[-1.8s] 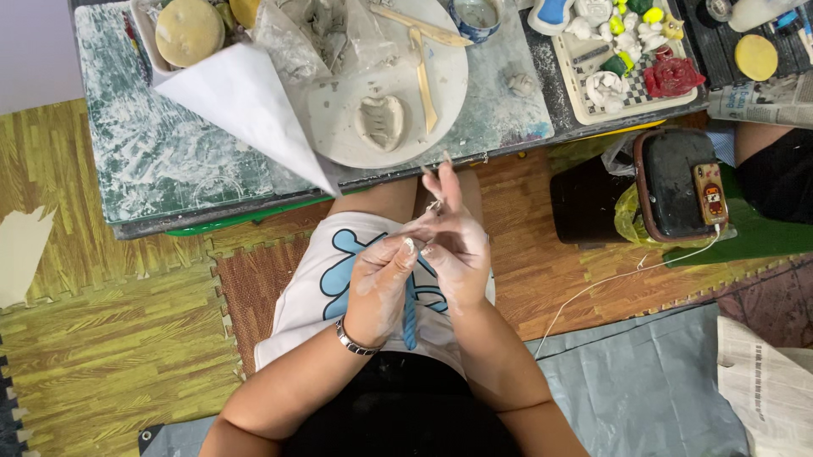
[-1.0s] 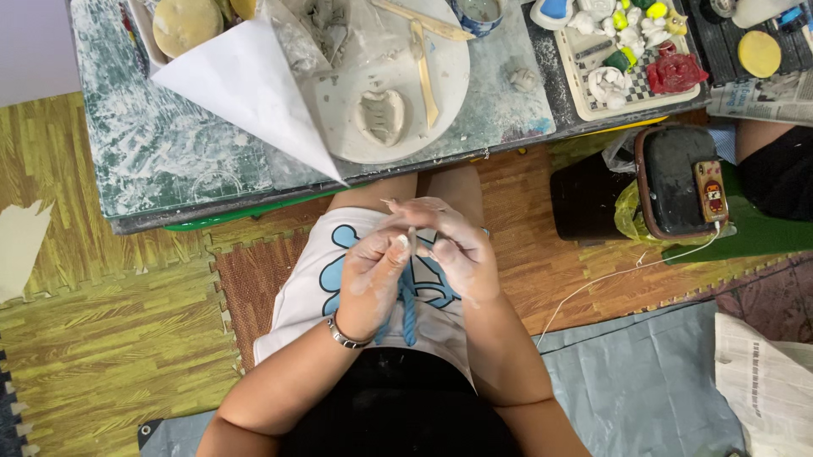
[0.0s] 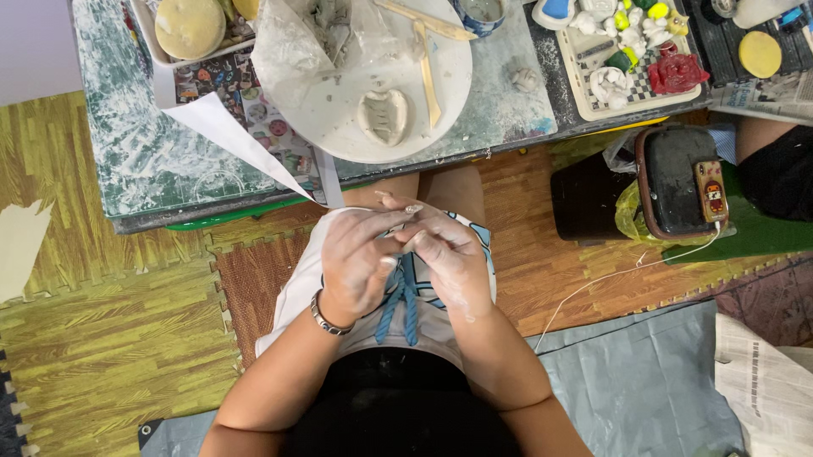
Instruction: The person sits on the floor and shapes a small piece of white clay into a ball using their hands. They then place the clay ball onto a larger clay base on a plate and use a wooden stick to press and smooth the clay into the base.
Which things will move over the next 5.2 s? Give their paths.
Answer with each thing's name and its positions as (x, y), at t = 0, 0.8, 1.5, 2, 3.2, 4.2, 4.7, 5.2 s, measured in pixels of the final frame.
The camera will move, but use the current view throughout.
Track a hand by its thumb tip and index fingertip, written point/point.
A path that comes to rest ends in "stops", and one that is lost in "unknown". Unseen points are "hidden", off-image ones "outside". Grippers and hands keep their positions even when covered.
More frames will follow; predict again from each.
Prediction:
small piece of white clay: hidden hidden hidden hidden (424, 234) (415, 260) (415, 259) (418, 215)
left hand: (399, 256)/(399, 242) (399, 240)/(401, 237) (321, 228)/(353, 197) (401, 285)/(393, 204) (410, 246)/(425, 239) (407, 261)/(423, 259) (408, 263)/(419, 268) (287, 221)/(320, 214)
right hand: (418, 240)/(402, 236) (414, 241)/(399, 234) (385, 264)/(375, 236) (445, 271)/(413, 193) (450, 266)/(432, 193) (406, 282)/(410, 238) (408, 282)/(410, 232) (403, 239)/(411, 194)

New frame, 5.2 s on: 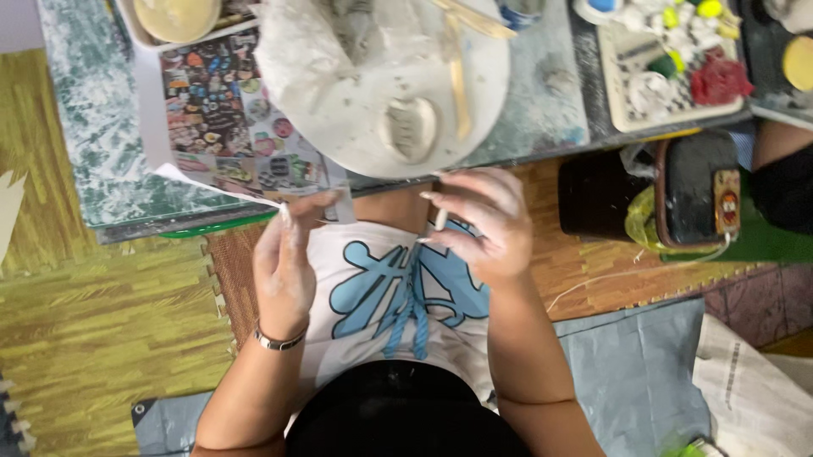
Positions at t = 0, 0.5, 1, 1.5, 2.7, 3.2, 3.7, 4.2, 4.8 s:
small piece of white clay: (441, 218) (425, 188) (438, 190) (441, 198) (392, 229) (398, 239) stops
left hand: (291, 214)/(327, 202) (286, 246)/(283, 250) (326, 227)/(319, 250) (318, 216)/(327, 240) (385, 237)/(393, 231) (385, 241)/(399, 237) (387, 240)/(397, 241) (383, 241)/(395, 249) (389, 239)/(399, 237)
right hand: (421, 242)/(436, 195) (408, 206)/(424, 169) (419, 209)/(438, 169) (420, 214)/(444, 179) (380, 259)/(382, 205) (380, 257)/(381, 213) (380, 258)/(383, 212) (375, 256)/(380, 208) (383, 257)/(387, 214)

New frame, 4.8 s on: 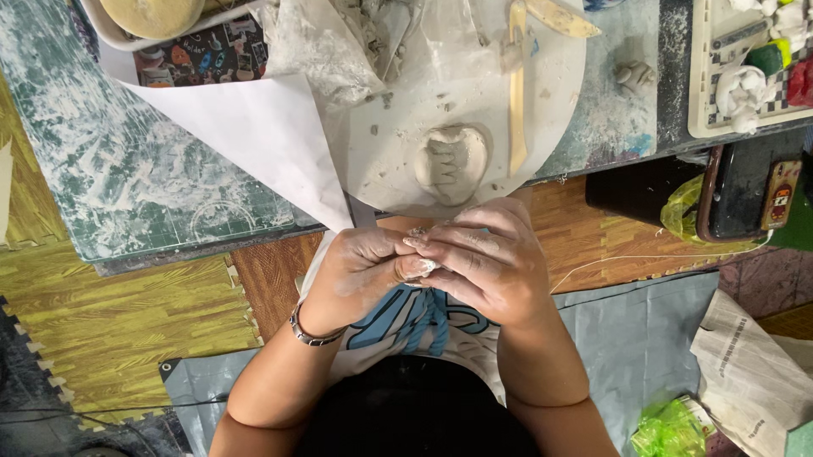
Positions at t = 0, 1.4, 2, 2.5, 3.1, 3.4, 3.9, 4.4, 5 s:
small piece of white clay: (428, 263) (481, 323) (496, 390) (494, 387) (491, 380) (493, 382) (485, 370) (478, 359) (487, 354)
left hand: (423, 262)/(432, 255) (464, 322)/(465, 310) (490, 386)/(487, 378) (484, 388)/(482, 364) (488, 381)/(490, 365) (486, 378)/(491, 362) (490, 377)/(491, 357) (481, 358)/(475, 351) (471, 338)/(472, 343)
right hand: (416, 284)/(426, 242) (454, 337)/(467, 299) (477, 413)/(496, 389) (481, 404)/(503, 389) (479, 403)/(496, 376) (477, 416)/(497, 380) (480, 386)/(492, 378) (474, 385)/(495, 364) (477, 377)/(501, 355)

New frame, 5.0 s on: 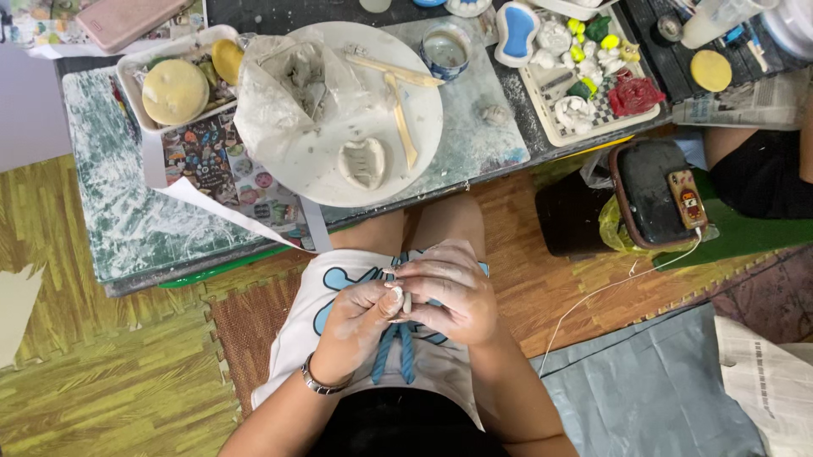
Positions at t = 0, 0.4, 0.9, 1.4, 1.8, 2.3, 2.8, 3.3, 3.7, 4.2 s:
small piece of white clay: (406, 301) (409, 205) outside outside outside (366, 107) (329, 278) (349, 291) (364, 302) (385, 315)
left hand: (394, 294)/(405, 311) (300, 252)/(325, 251) (244, 256)/(260, 259) (237, 248)/(269, 250) (236, 249)/(268, 252) (221, 252)/(231, 225) (310, 269)/(334, 262) (368, 313)/(375, 307) (376, 319)/(388, 320) (378, 312)/(391, 317)
right hand: (400, 317)/(403, 282) (408, 227)/(409, 196) outside outside outside (291, 142)/(273, 119) (342, 288)/(326, 265) (380, 335)/(368, 312) (386, 346)/(378, 315) (387, 336)/(385, 306)

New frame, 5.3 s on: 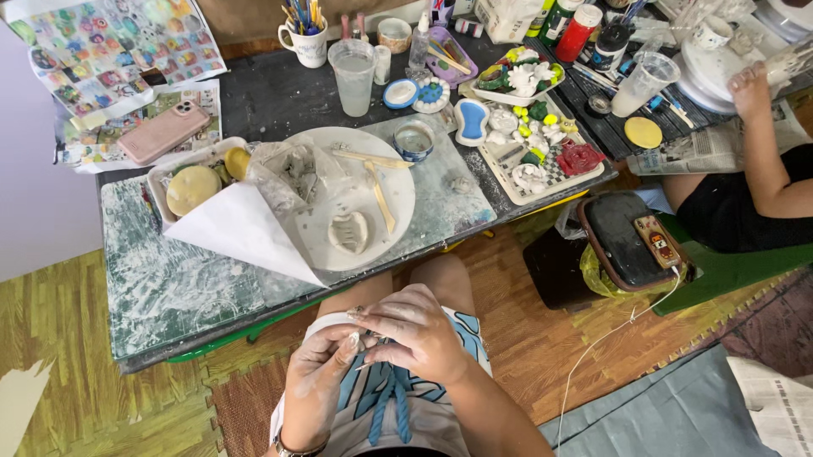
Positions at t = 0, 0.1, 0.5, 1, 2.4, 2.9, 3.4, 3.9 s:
small piece of white clay: (366, 338) (365, 336) (368, 339) (373, 344) hidden (360, 240) hidden hidden
left hand: (351, 345)/(361, 332) (353, 341)/(363, 331) (368, 355)/(367, 343) (348, 343)/(368, 351) (304, 310)/(313, 310) (298, 316)/(296, 316) (310, 313)/(312, 312) (303, 301)/(293, 299)
right hand: (368, 366)/(361, 320) (370, 368)/(361, 322) (367, 364)/(355, 339) (365, 361)/(365, 328) (372, 184)/(374, 139) (358, 242)/(351, 223) (333, 291)/(328, 277) (347, 271)/(338, 255)

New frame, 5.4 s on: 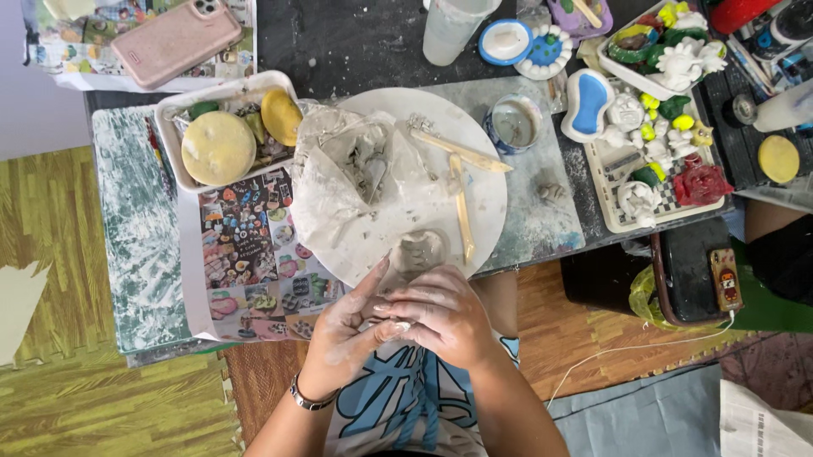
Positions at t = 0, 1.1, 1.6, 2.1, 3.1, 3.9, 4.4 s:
small piece of white clay: hidden hidden (412, 318) (410, 320) (406, 325) (401, 325) (390, 331)
left hand: (394, 326)/(382, 266) (401, 323)/(396, 271) (388, 316)/(399, 315) (401, 325)/(409, 323) (304, 311)/(330, 316) (320, 317)/(344, 320) (296, 304)/(326, 303)
right hand: (395, 337)/(392, 307) (398, 339)/(396, 308) (403, 335)/(407, 302) (394, 346)/(397, 310) (392, 343)/(396, 307) (390, 346)/(391, 309) (381, 352)/(376, 314)

